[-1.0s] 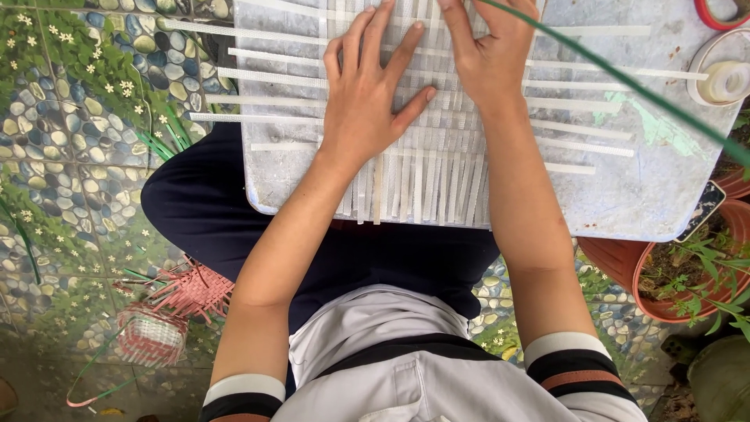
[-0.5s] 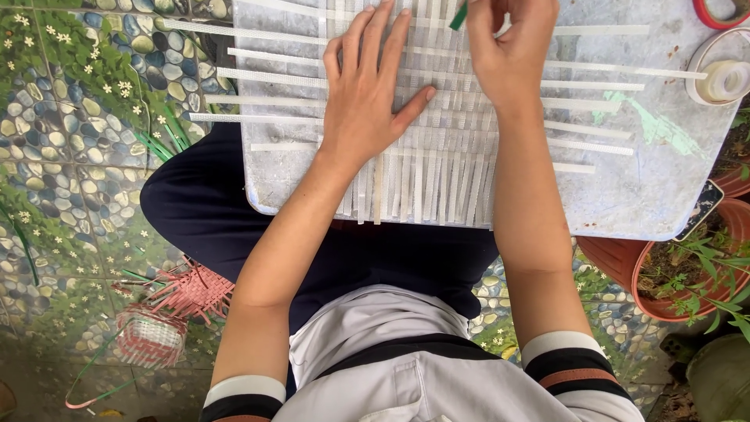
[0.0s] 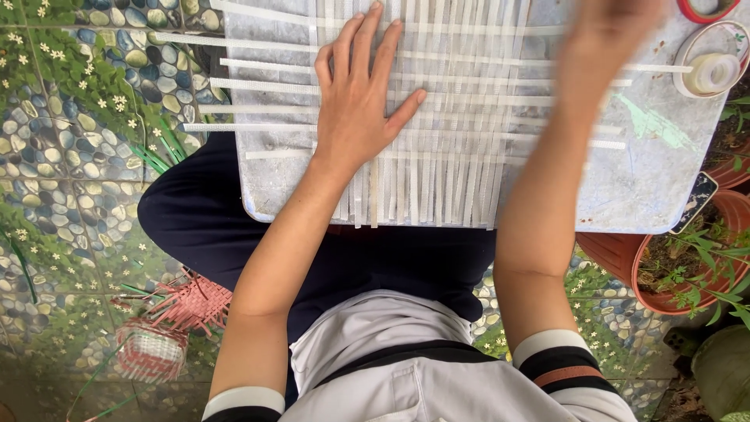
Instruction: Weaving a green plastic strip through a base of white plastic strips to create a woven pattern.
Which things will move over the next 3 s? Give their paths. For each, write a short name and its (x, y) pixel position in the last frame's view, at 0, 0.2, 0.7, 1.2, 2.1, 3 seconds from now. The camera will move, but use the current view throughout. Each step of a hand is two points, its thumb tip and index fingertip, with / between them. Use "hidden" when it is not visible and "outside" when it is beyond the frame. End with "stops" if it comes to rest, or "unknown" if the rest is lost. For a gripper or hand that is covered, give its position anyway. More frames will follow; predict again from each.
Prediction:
green plastic strip: (638, 43) (715, 53) (689, 129) (689, 129) (689, 129) (674, 109)
smartphone: (695, 202) (695, 202) (695, 202) (696, 207) (698, 201) (717, 234)
left hand: (428, 87)/(398, 25) (427, 88)/(399, 30) (456, 86)/(428, 24) (477, 89)/(451, 32) (483, 86)/(458, 29) (434, 93)/(407, 41)
right hand: outside (732, 41)/(709, 63) (729, 171)/(732, 154) (657, 213)/(699, 224) (660, 197)/(718, 215) (693, 138)/(687, 134)

